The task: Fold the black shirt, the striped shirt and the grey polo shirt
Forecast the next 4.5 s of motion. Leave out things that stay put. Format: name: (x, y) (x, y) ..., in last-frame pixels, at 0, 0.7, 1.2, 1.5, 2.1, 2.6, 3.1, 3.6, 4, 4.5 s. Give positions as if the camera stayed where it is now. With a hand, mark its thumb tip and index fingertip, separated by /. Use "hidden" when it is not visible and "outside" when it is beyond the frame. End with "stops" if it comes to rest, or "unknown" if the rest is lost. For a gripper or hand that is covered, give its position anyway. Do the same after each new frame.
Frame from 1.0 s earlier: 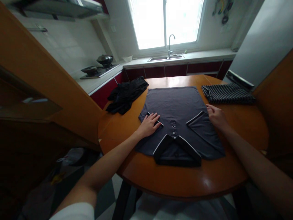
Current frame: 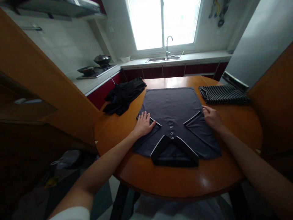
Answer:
left hand: (155, 121)/(148, 114) (155, 121)/(150, 114) (155, 121)/(150, 113) (155, 121)/(150, 114) (155, 121)/(150, 114) (155, 122)/(152, 114) (157, 122)/(159, 119) (158, 123)/(160, 123) stops
right hand: (203, 109)/(200, 106) (197, 111)/(202, 105) (190, 115)/(198, 109) (190, 113)/(194, 107) (185, 119)/(190, 110) (182, 124)/(184, 114) (187, 119)/(185, 118) (184, 123)/(186, 125) stops

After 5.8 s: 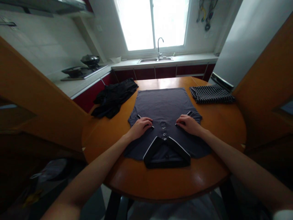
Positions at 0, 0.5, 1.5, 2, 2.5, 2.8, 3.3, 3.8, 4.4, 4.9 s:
right hand: (177, 124)/(177, 125) (178, 123)/(176, 125) (178, 124)/(177, 125) (178, 124)/(177, 126) (177, 127)/(177, 126) (177, 127)/(178, 127) (178, 126)/(178, 128) (178, 126)/(178, 129) (177, 124)/(174, 117) (176, 125)/(172, 118)

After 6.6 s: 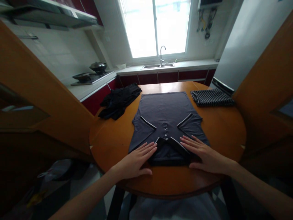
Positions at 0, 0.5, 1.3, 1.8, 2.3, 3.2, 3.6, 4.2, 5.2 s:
left hand: (152, 176)/(159, 148) (151, 169)/(159, 150) (152, 148)/(154, 148) (153, 141)/(154, 136) (162, 147)/(165, 136) (162, 157)/(161, 139) (141, 151)/(139, 146) (138, 149)/(138, 151) (140, 141)/(141, 141)
right hand: (190, 166)/(180, 144) (188, 161)/(178, 150) (185, 145)/(183, 146) (184, 139)/(183, 138) (184, 139)/(181, 135) (180, 153)/(177, 137) (207, 140)/(203, 139) (204, 148)/(204, 150) (200, 143)/(199, 143)

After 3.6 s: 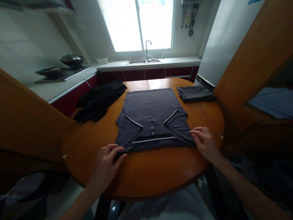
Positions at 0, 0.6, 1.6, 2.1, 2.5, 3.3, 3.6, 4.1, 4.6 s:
left hand: (126, 154)/(124, 150) (123, 153)/(123, 154) (124, 144)/(125, 144) (137, 143)/(137, 137) (133, 144)/(139, 132) (149, 166)/(150, 143) (141, 167)/(137, 145) (135, 170)/(130, 149) (158, 162)/(156, 141)
right hand: (191, 136)/(187, 135) (189, 143)/(189, 145) (185, 139)/(184, 139) (168, 137)/(171, 136) (170, 136)/(169, 132) (155, 158)/(150, 142) (167, 158)/(163, 139) (181, 157)/(185, 138) (154, 161)/(153, 142)

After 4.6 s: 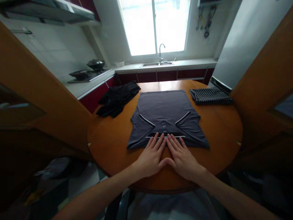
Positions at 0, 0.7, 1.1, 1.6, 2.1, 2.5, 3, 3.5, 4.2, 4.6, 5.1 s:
left hand: (169, 159)/(168, 139) (149, 157)/(142, 139) (137, 153)/(134, 137) (135, 156)/(137, 140) (129, 158)/(135, 145) (121, 156)/(129, 145) (127, 162)/(133, 147) (124, 160)/(131, 147) (126, 156)/(133, 150) (130, 147)/(131, 149) (123, 149)/(130, 139)
right hand: (165, 157)/(165, 139) (171, 157)/(171, 138) (173, 153)/(173, 136) (179, 149)/(177, 133) (197, 150)/(192, 135) (204, 152)/(200, 136) (207, 153)/(201, 137) (209, 153)/(201, 138) (209, 155)/(201, 141) (208, 153)/(200, 141) (208, 150)/(201, 137)

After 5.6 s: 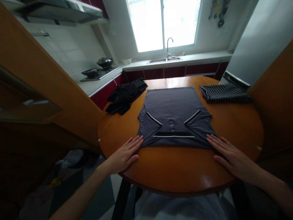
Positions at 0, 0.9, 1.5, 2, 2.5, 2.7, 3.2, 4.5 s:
grey polo shirt: (173, 117) (172, 116) (172, 113) (172, 109) (171, 108) (171, 108) (170, 104) (170, 104)
left hand: (138, 155)/(143, 141) (132, 149)/(139, 147) (134, 131)/(136, 130) (139, 114)/(140, 116) (144, 114)/(145, 115) (144, 113)/(144, 115) (146, 105)/(145, 106) (149, 100)/(147, 101)
right hand: (215, 155)/(207, 139) (228, 150)/(213, 145) (223, 131)/(216, 130) (209, 110)/(206, 111) (200, 110)/(198, 112) (199, 109)/(199, 111) (195, 101)/(195, 103) (193, 96)/(193, 98)

